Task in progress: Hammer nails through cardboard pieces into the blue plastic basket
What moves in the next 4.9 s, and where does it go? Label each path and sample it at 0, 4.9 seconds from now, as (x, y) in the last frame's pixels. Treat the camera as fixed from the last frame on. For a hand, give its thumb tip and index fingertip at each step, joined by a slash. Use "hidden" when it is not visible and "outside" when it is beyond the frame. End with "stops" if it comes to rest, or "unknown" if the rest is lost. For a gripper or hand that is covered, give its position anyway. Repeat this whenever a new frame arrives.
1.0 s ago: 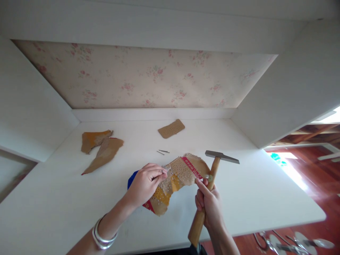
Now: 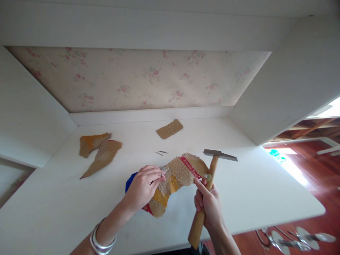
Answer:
left hand: (165, 178)/(166, 180) (165, 185)/(164, 164)
right hand: (197, 177)/(203, 185) (197, 197)/(204, 209)

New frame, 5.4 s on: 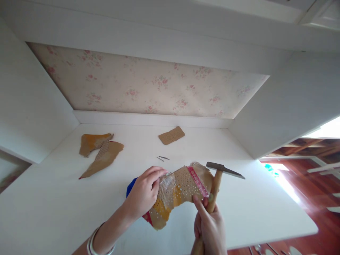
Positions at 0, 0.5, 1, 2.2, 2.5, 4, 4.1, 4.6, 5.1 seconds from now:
wooden-handled hammer: (213, 197) (203, 196) (203, 198) (205, 177) (212, 201) (193, 186) stops
blue plastic basket covered with cardboard: (171, 190) (165, 192) (165, 190) (166, 191) (165, 190) (161, 191) (161, 190) (161, 189) (162, 184)
thin metal nail: (165, 158) (165, 158) (165, 158) (165, 158) (165, 158) (163, 151) (173, 164) (183, 185) (170, 185)
left hand: (158, 177)/(169, 173) (154, 175)/(165, 175) (159, 177)/(166, 174) (150, 178)/(153, 178) (149, 178)/(153, 180) (152, 179)/(159, 176) (151, 179)/(156, 177) (147, 175)/(150, 176) (145, 174)/(151, 172)
right hand: (196, 194)/(202, 207) (187, 194)/(193, 208) (188, 196)/(192, 207) (206, 187)/(204, 183) (206, 187)/(203, 183) (170, 156)/(167, 158) (180, 171)/(174, 170) (188, 195)/(183, 192) (175, 194)/(169, 194)

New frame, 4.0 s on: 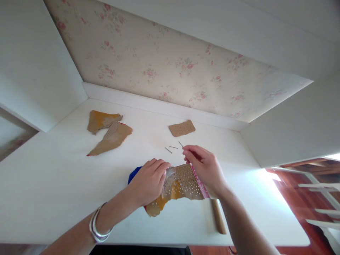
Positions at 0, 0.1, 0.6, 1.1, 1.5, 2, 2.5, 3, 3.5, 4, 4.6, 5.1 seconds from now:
blue plastic basket covered with cardboard: (173, 185) (172, 184) (172, 183) (172, 177) (174, 177) (173, 175) (172, 175) (172, 174) (172, 174) (172, 174) (172, 178) (172, 178)
thin metal nail: (181, 145) (193, 162) (195, 183) (182, 180) (181, 189) (180, 177) (174, 172) stops
left hand: (165, 172)/(171, 170) (163, 170)/(167, 169) (159, 166)/(161, 167) (156, 164)/(161, 163) (165, 171)/(175, 165) (172, 178)/(176, 165) (171, 177)/(176, 167) (170, 179)/(177, 169) (169, 179)/(177, 168) (170, 179)/(177, 168) (175, 172)/(182, 166) (174, 172)/(177, 177)
right hand: (188, 152)/(182, 152) (199, 171)/(192, 168) (199, 193)/(194, 189) (187, 191)/(181, 189) (177, 190)/(175, 186) (187, 177)/(180, 179) (177, 171)/(172, 176) (176, 172)/(172, 180) (177, 170)/(172, 178) (176, 171)/(173, 182) (176, 171)/(172, 179) (176, 178)/(175, 178)

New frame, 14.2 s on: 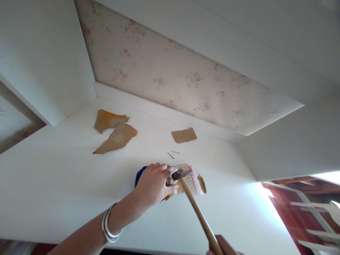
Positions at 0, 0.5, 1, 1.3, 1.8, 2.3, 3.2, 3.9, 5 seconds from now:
wooden-handled hammer: hidden hidden hidden (229, 196) (219, 191) (212, 189) (214, 198) stops
blue plastic basket covered with cardboard: (172, 183) (173, 181) (177, 179) (177, 179) (179, 180) (181, 179) (172, 177) stops
thin metal nail: (175, 152) (175, 152) (175, 152) (175, 152) (175, 152) (175, 152) (175, 152) (173, 151) (179, 172)
left hand: (176, 185)/(173, 170) (175, 185)/(173, 169) (175, 174)/(173, 166) (174, 173)/(171, 164) (172, 166)/(170, 163) (164, 169)/(165, 164) (168, 195)/(171, 182) (151, 189)/(156, 182) (166, 165)/(168, 166)

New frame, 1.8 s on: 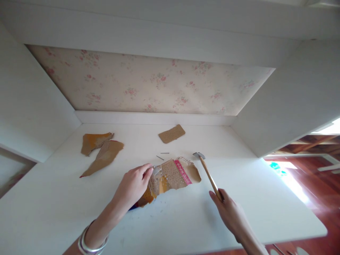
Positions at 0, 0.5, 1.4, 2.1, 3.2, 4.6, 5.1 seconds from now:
wooden-handled hammer: (211, 181) (207, 181) (205, 190) stops
blue plastic basket covered with cardboard: (163, 181) (161, 179) (152, 181) (150, 180) (154, 182) (149, 184) (149, 184)
thin metal nail: (165, 153) (165, 153) (165, 153) (162, 153) (156, 173) (145, 170) (145, 171)
left hand: (151, 169)/(153, 167) (140, 175)/(143, 170) (147, 200)/(151, 185) (129, 197)/(134, 190) (146, 170)/(149, 171) (142, 170)/(148, 171) (142, 170)/(148, 171)
right hand: (212, 192)/(216, 200) (209, 192)/(211, 196) (159, 167)/(166, 174) (162, 156)/(162, 153) (158, 174)/(153, 176) (148, 173)/(144, 177) (146, 174)/(144, 178)

